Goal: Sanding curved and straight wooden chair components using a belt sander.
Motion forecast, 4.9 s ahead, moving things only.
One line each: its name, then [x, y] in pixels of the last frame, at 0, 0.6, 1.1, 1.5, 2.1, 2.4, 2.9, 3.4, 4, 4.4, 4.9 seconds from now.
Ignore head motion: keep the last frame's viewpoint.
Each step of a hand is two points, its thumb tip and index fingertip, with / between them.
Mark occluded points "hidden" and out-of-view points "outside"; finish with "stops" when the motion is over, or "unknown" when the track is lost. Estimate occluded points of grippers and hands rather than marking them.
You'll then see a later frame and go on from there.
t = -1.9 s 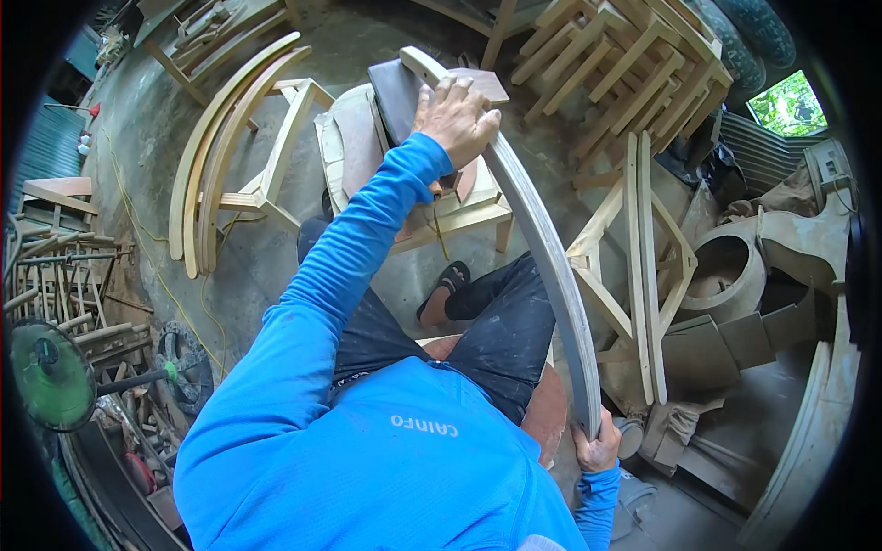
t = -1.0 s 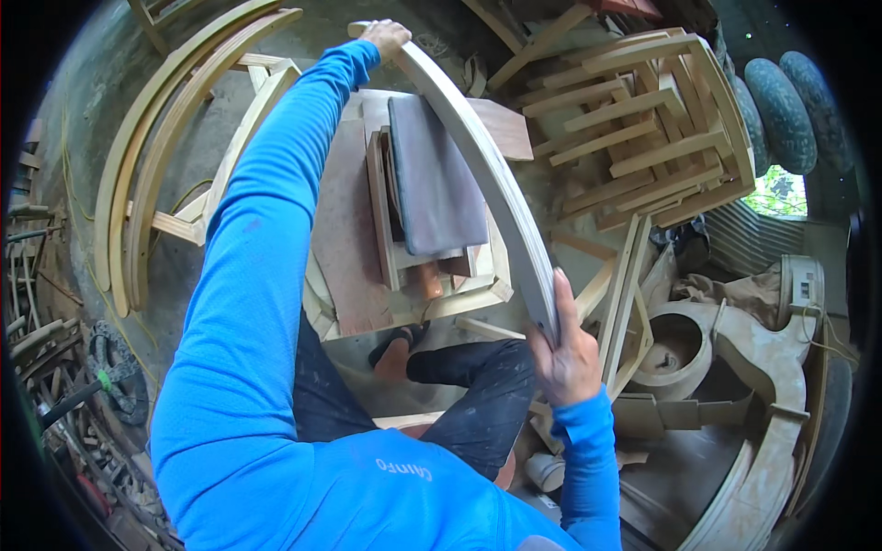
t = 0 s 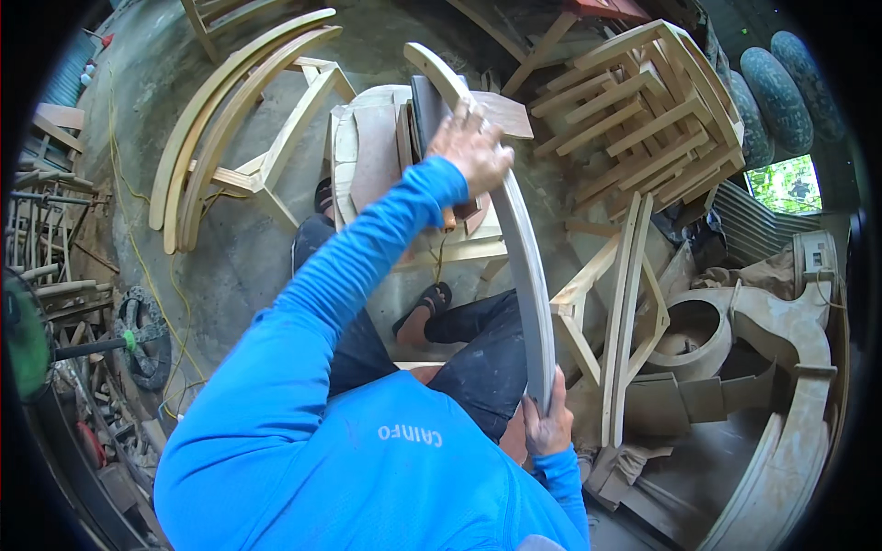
curved plywood chair rail: [511, 214] [504, 179] [444, 57] [460, 107] [486, 282] [479, 196] [441, 74] [480, 254] [490, 236] [445, 81] [493, 206]
left hand: [504, 151]/[495, 126] [487, 119]/[479, 100] [431, 31]/[423, 24] [454, 72]/[441, 49] [490, 234]/[480, 184] [463, 121]/[450, 88] [435, 36]/[415, 17] [484, 208]/[470, 165] [465, 127]/[451, 88] [487, 118]/[477, 87] [518, 227]/[506, 218]
right hand: [525, 401]/[559, 366] [534, 368]/[566, 330] [479, 118]/[489, 96] [504, 237]/[519, 205] [534, 437]/[544, 415] [535, 364]/[540, 333] [517, 172]/[518, 142] [543, 402]/[552, 370] [576, 416]/[587, 373] [541, 194]/[531, 146] [587, 405]/[589, 349]

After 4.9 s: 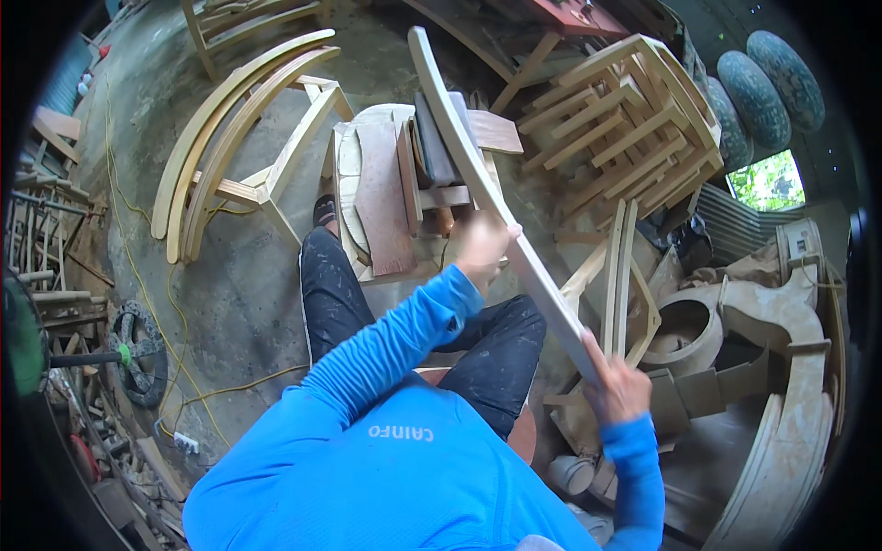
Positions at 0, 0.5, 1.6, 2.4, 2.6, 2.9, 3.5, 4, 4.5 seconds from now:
curved plywood chair rail: [493, 209] [509, 270] [437, 288] [499, 333] [496, 330] [505, 334] [523, 234] [623, 346] [603, 328]
left hand: [517, 227]/[505, 222] [524, 239]/[528, 260] [311, 212]/[360, 207] [264, 191]/[290, 198] [253, 192]/[281, 196] [260, 189]/[281, 197] [551, 175]/[526, 142] [586, 335]/[624, 317] [515, 205]/[507, 198]
right hand: [592, 389]/[590, 333] [569, 452]/[583, 442] [559, 392]/[574, 386] [626, 383]/[626, 373] [631, 383]/[627, 372] [637, 389]/[632, 376] [568, 354]/[588, 335] [723, 452]/[723, 430] [714, 466]/[715, 452]

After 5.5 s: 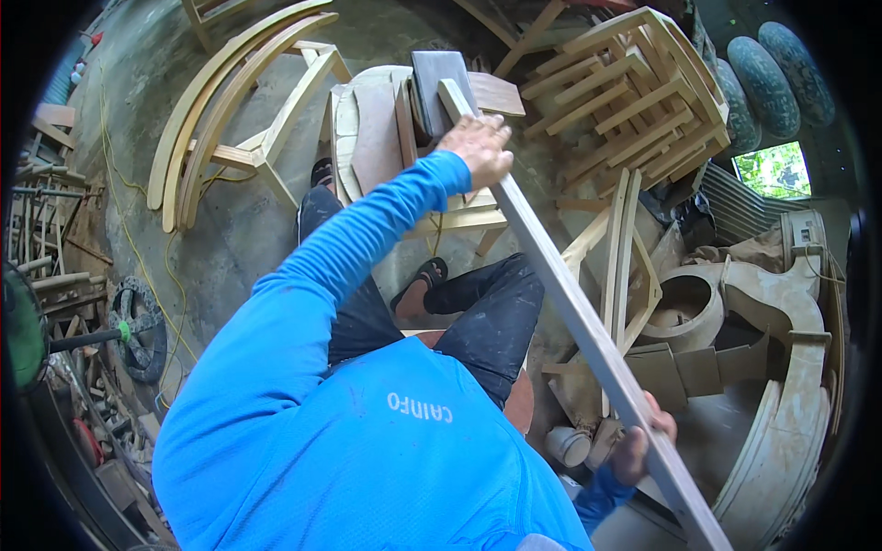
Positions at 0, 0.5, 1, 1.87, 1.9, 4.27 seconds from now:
curved plywood chair rail: [565, 289] [526, 271] [519, 339] [501, 252] [500, 245] [571, 32]
left hand: [505, 154]/[503, 127] [487, 131]/[489, 102] [504, 194]/[509, 157] [478, 98]/[479, 69] [475, 88]/[476, 60] [555, 54]/[531, 48]
right hand: [633, 434]/[654, 416] [571, 404]/[591, 392] [536, 474]/[558, 464] [513, 350]/[535, 340] [508, 334]/[530, 323] unknown

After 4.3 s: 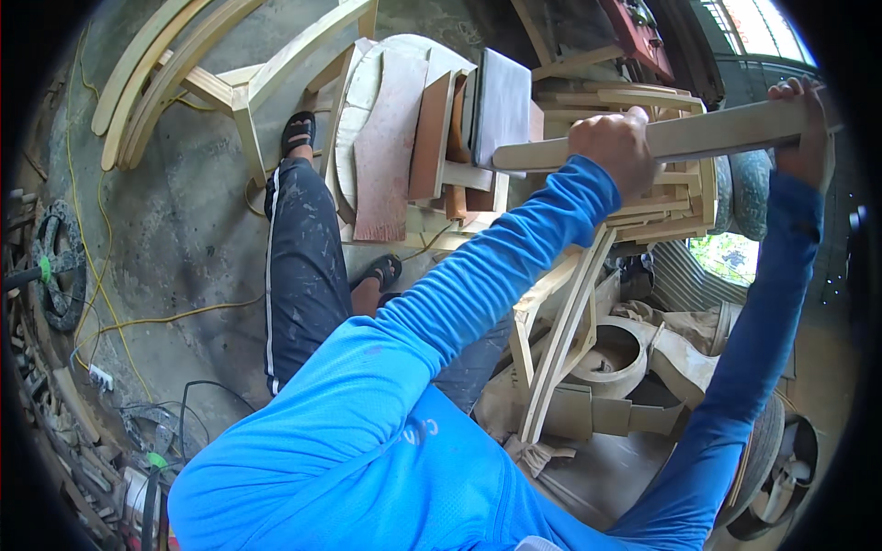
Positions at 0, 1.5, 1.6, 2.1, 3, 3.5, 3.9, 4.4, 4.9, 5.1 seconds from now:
curved plywood chair rail: [675, 138] [570, 364] [569, 367] [541, 300] [521, 176] [518, 104] [515, 187] [504, 238] [519, 75] [519, 54]
left hand: [654, 153]/[633, 130] [554, 211]/[540, 157] [552, 210]/[543, 159] [529, 136]/[525, 91] [527, 27]/outside [535, 25]/outside [521, 148]/[524, 96] [512, 200]/[511, 140] [531, 62]/[532, 17] [535, 34]/outside
right hand: [803, 83]/[787, 68] [612, 538]/[640, 522] [610, 543]/[635, 527] [565, 499]/[579, 484] [519, 373]/[541, 355] [509, 235]/[535, 219] [504, 345]/[533, 321] [512, 406]/[529, 383] [507, 222]/[527, 206] [501, 176]/[522, 161]

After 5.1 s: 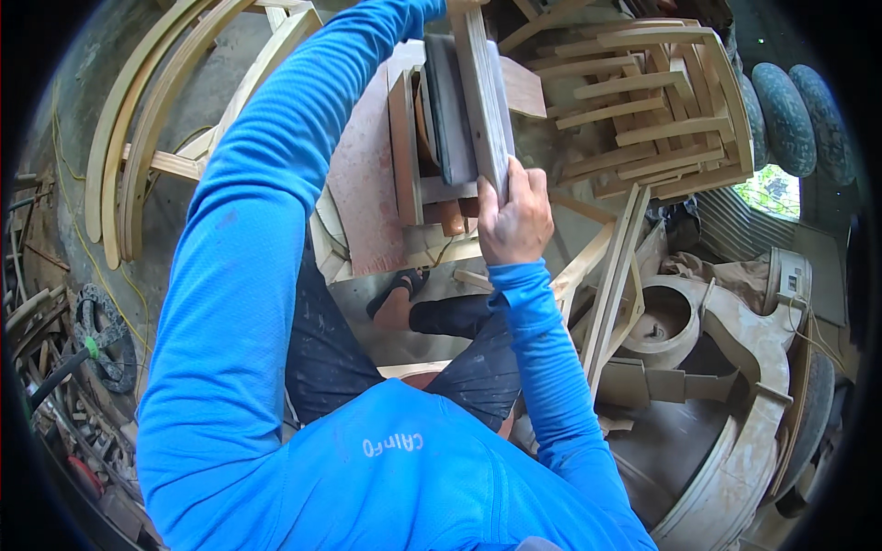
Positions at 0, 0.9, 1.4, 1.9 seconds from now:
curved plywood chair rail: [467, 28] outside [456, 208] [505, 348]
left hand: outside outside [462, 216]/[441, 147] [359, 170]/[381, 188]
right hand: [483, 184]/[505, 159] [471, 134]/[498, 108] [474, 401]/[490, 378] [536, 418]/[563, 402]

